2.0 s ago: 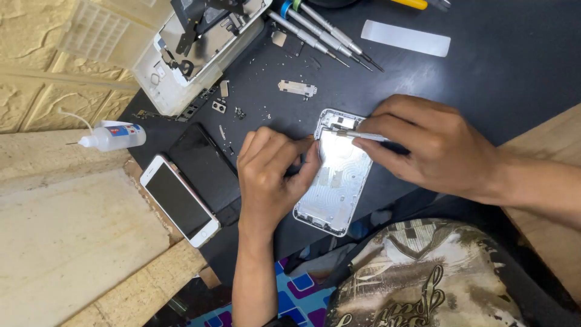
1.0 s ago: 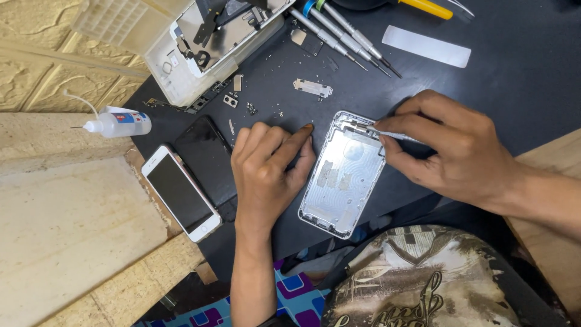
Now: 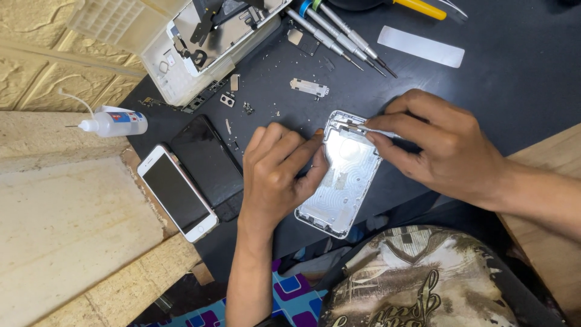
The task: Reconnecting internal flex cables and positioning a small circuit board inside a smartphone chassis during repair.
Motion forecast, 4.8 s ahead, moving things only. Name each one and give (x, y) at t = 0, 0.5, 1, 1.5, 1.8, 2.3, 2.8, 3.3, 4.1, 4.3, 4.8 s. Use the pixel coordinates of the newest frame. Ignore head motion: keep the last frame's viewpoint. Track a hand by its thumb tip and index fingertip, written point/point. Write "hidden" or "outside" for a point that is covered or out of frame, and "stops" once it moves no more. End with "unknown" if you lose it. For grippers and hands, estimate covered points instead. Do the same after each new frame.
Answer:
silver precision screwdriver: (381, 132) (379, 132) (384, 130) (392, 131) (390, 133) (377, 146) (356, 139) stops
left hand: (323, 140)/(322, 138) (324, 142)/(324, 138) (324, 143)/(323, 138) (308, 137)/(305, 132) (298, 132)/(298, 128) (297, 134)/(299, 133) stops
right hand: (371, 139)/(369, 124) (365, 139)/(366, 124) (364, 137)/(364, 122) (370, 135)/(370, 126) (367, 134)/(369, 127) (353, 151)/(351, 144) (339, 146)/(339, 138) stops

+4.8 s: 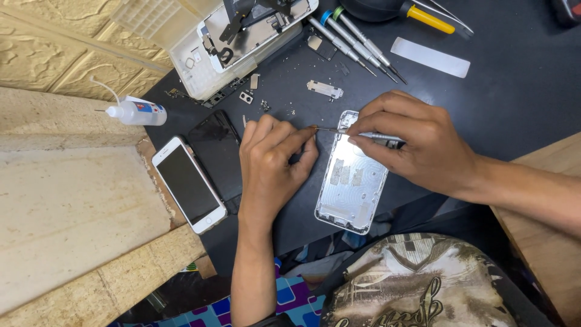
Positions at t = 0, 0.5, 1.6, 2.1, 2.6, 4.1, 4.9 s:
silver precision screwdriver: (367, 134) (366, 135) (394, 135) (393, 135) (397, 135) (393, 139) (395, 135)
left hand: (314, 131)/(316, 130) (313, 132)/(314, 130) (332, 137)/(332, 134) (333, 139)/(333, 135) (340, 134)/(332, 138) stops
right hand: (349, 141)/(350, 133) (350, 143)/(350, 135) (379, 141)/(378, 133) (377, 143)/(374, 133) (381, 139)/(381, 133) (379, 151)/(377, 136) (379, 140)/(378, 131)

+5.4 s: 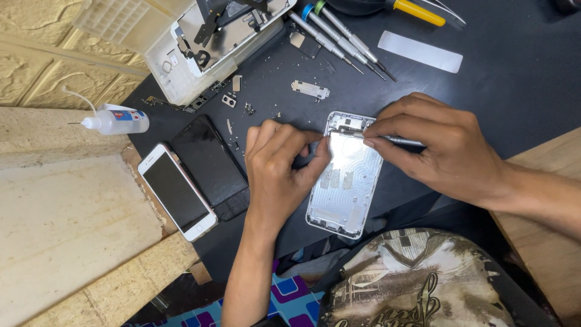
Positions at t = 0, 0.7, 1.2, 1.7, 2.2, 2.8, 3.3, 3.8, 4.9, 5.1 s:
silver precision screwdriver: (382, 137) (382, 138) (382, 137) (375, 138) (370, 141) (373, 137) stops
left hand: (326, 136)/(322, 142) (326, 136)/(321, 145) (326, 136)/(321, 145) (329, 138)/(324, 148) (327, 139)/(319, 154) stops
right hand: (366, 142)/(365, 135) (366, 143)/(365, 136) (366, 146)/(363, 136) (359, 151)/(359, 136) (357, 152)/(360, 133) (356, 150)/(364, 128) (357, 142)/(369, 129) (353, 143)/(373, 129) stops

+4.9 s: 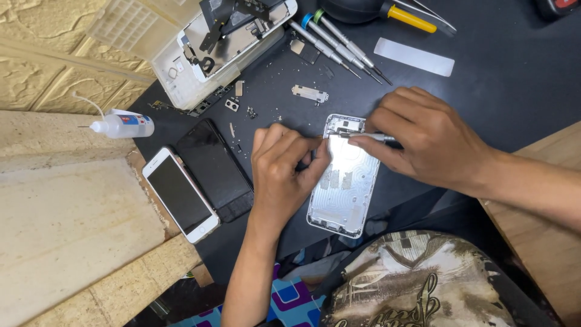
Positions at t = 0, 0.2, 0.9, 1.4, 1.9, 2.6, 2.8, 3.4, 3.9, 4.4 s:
silver precision screwdriver: (370, 136) (371, 136) (378, 130) stops
left hand: (327, 140)/(320, 153) (327, 139)/(319, 154) (325, 140)/(320, 148) (325, 140)/(323, 139) stops
right hand: (350, 143)/(375, 135) (350, 146)/(373, 133) (360, 135)/(373, 125) stops

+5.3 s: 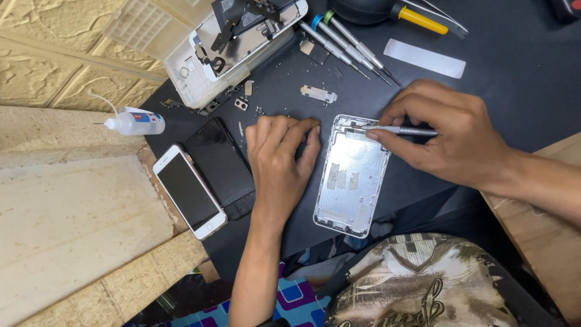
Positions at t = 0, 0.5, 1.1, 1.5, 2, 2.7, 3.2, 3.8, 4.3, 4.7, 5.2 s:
silver precision screwdriver: (392, 130) (387, 134) (387, 135) (386, 136) (389, 133) (407, 114) (407, 115) (407, 114) (380, 161) (377, 159) (374, 158)
left hand: (316, 127)/(316, 123) (323, 133)/(327, 130) (325, 134)/(329, 132) (326, 135)/(330, 132) (326, 136)/(328, 125) (326, 135)/(323, 128) (327, 135)/(326, 131) (328, 138)/(328, 132) (318, 134)/(318, 130) (320, 141)/(323, 139) (320, 141)/(324, 141)
right hand: (368, 134)/(383, 124) (367, 144)/(380, 130) (368, 146)/(380, 130) (368, 147)/(380, 131) (371, 143)/(383, 127) (388, 113)/(404, 109) (387, 114)/(404, 111) (389, 113)/(402, 108) (371, 175)/(375, 159) (368, 172)/(371, 158) (366, 171)/(368, 158)

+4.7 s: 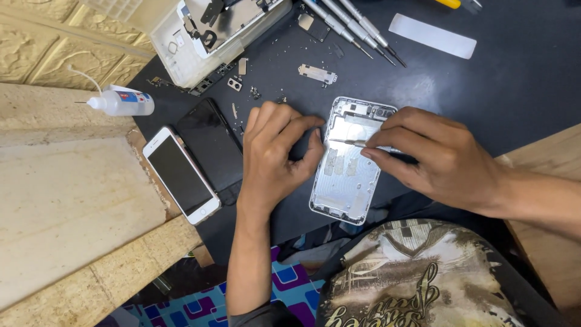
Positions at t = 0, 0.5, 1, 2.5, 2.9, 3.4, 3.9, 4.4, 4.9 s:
silver smartphone chassis: (352, 161) (351, 161) (351, 162) (349, 162) (349, 163) (350, 166) (350, 166) (349, 169) (333, 189)
silver precision screwdriver: (376, 146) (372, 145) (373, 146) (371, 145) (369, 144) (413, 116) (413, 85) (410, 112) (361, 142)
left hand: (316, 126)/(319, 124) (316, 127)/(320, 127) (320, 132)/(322, 133) (320, 135)/(320, 135) (319, 135)/(320, 137) (309, 133)/(312, 134) (261, 178)/(266, 163) (354, 231)/(308, 197) (366, 243)/(317, 217)
right hand: (366, 159)/(369, 145) (363, 159)/(366, 145) (361, 160)/(364, 146) (352, 156)/(366, 136) (352, 153)/(370, 142) (388, 119)/(391, 121) (423, 93)/(431, 120) (384, 136)/(424, 140) (358, 151)/(364, 147)

